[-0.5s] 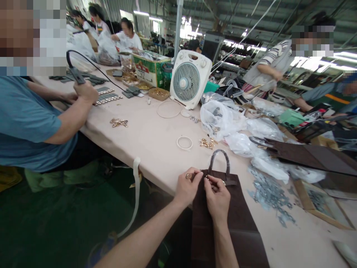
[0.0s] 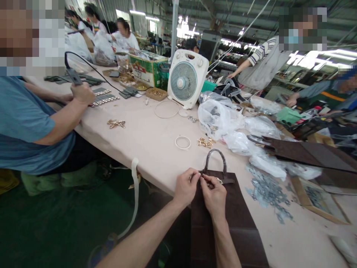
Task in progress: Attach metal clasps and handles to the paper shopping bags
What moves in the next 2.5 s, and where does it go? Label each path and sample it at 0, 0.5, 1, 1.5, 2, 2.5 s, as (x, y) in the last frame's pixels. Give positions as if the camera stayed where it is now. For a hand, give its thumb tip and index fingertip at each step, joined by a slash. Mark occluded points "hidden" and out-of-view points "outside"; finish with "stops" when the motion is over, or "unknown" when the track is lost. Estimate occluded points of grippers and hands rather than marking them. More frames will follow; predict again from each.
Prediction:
gold clasp plate: (193, 176) (187, 175) (212, 176) stops
small metal fastener: hidden hidden hidden (215, 142) (228, 152) (264, 182)
left hand: (199, 174)/(201, 178) (199, 173)/(197, 166) (199, 178)/(200, 168) (196, 179)/(200, 168) (200, 176)/(202, 171) (209, 176)/(214, 168)
right hand: (202, 177)/(201, 176) (208, 178)/(207, 173) (230, 143)/(226, 142) (217, 144)/(215, 144) (229, 155)/(230, 150) (254, 177)/(256, 177)

